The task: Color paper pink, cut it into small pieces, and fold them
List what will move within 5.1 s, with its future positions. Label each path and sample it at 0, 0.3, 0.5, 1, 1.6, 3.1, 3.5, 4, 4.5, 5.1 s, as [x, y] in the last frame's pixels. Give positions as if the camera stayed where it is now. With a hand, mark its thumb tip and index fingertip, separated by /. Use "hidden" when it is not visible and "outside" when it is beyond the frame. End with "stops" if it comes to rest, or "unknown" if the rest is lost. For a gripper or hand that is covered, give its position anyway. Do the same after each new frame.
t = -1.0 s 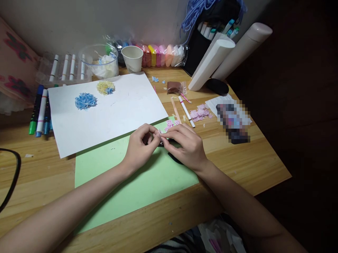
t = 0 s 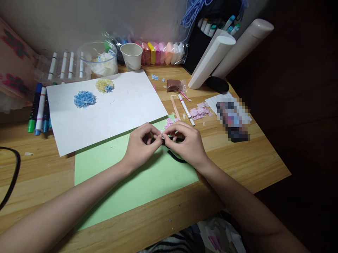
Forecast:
small pink paper piece: [162, 135] [162, 135] [163, 136] [163, 135] [162, 135] [166, 132] [162, 132] [167, 131] [179, 119] [198, 105]
right hand: [166, 135]/[164, 137] [166, 135]/[164, 138] [166, 135]/[165, 138] [165, 134]/[165, 137] [166, 134]/[163, 137] [168, 133]/[168, 135] [164, 132]/[165, 134] [167, 131]/[169, 135] [182, 118]/[181, 121] [200, 105]/[195, 104]

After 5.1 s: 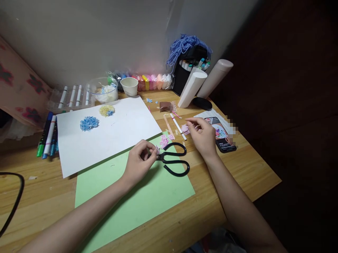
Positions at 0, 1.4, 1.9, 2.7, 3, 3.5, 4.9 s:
left hand: [156, 150]/[156, 154] [158, 151]/[157, 154] [157, 150]/[156, 152] [158, 150]/[156, 153] [157, 150]/[157, 152] [156, 150]/[156, 154] [150, 146]/[153, 146]
right hand: [188, 124]/[184, 123] [160, 150]/[158, 151] [159, 150]/[160, 150] [161, 148]/[162, 150] [162, 149]/[159, 152] [161, 151]/[157, 152] [159, 148]/[158, 150]

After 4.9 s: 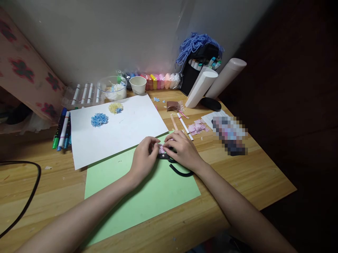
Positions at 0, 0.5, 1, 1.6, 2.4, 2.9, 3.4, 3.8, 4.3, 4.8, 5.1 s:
small pink paper piece: [161, 148] [160, 147] [165, 145] [165, 147] [166, 150] [166, 150] [163, 148] [164, 148] [166, 146] [178, 134] [196, 126]
left hand: [156, 144]/[159, 144] [153, 142]/[157, 143] [162, 144]/[163, 147] [164, 145]/[164, 151] [165, 148]/[163, 152] [166, 150]/[164, 154] [162, 147]/[161, 150] [164, 148]/[163, 151] [161, 147]/[161, 150] [158, 143]/[157, 146] [159, 143]/[158, 146]
right hand: [165, 146]/[164, 149] [165, 144]/[163, 146] [167, 143]/[168, 145] [168, 146]/[168, 147] [168, 147]/[169, 149] [166, 147]/[167, 149] [164, 148]/[163, 149] [165, 148]/[163, 150] [167, 147]/[166, 150] [180, 133]/[179, 136] [198, 125]/[199, 120]

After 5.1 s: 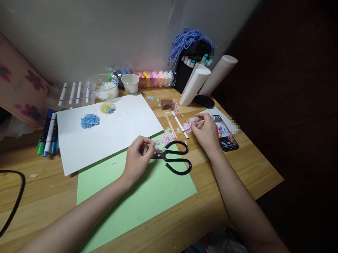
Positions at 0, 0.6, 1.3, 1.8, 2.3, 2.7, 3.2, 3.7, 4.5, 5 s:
left hand: [154, 143]/[153, 146] [160, 146]/[159, 151] [159, 149]/[160, 153] [159, 149]/[159, 153] [159, 149]/[159, 153] [159, 149]/[159, 151] stops
right hand: [193, 123]/[194, 117] [159, 146]/[162, 147] [160, 149]/[162, 148] [160, 150]/[162, 149] [160, 150]/[162, 149] [160, 149]/[166, 144] [161, 147]/[160, 150] stops

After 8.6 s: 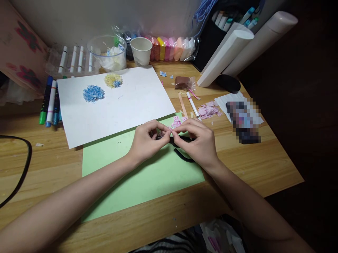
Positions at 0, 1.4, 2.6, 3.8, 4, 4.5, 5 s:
small pink paper piece: [171, 131] [171, 131] [170, 131] [177, 125] [187, 117] [183, 118] [215, 104]
left hand: [170, 134]/[170, 134] [170, 131]/[170, 134] [168, 132]/[168, 133] [169, 133]/[168, 134] [168, 132]/[168, 134] [169, 129]/[168, 132] [167, 126]/[164, 131]
right hand: [175, 131]/[172, 135] [175, 130]/[174, 133] [174, 130]/[173, 132] [183, 124]/[182, 126] [190, 117]/[190, 119] [184, 119]/[185, 121] [218, 104]/[213, 104]

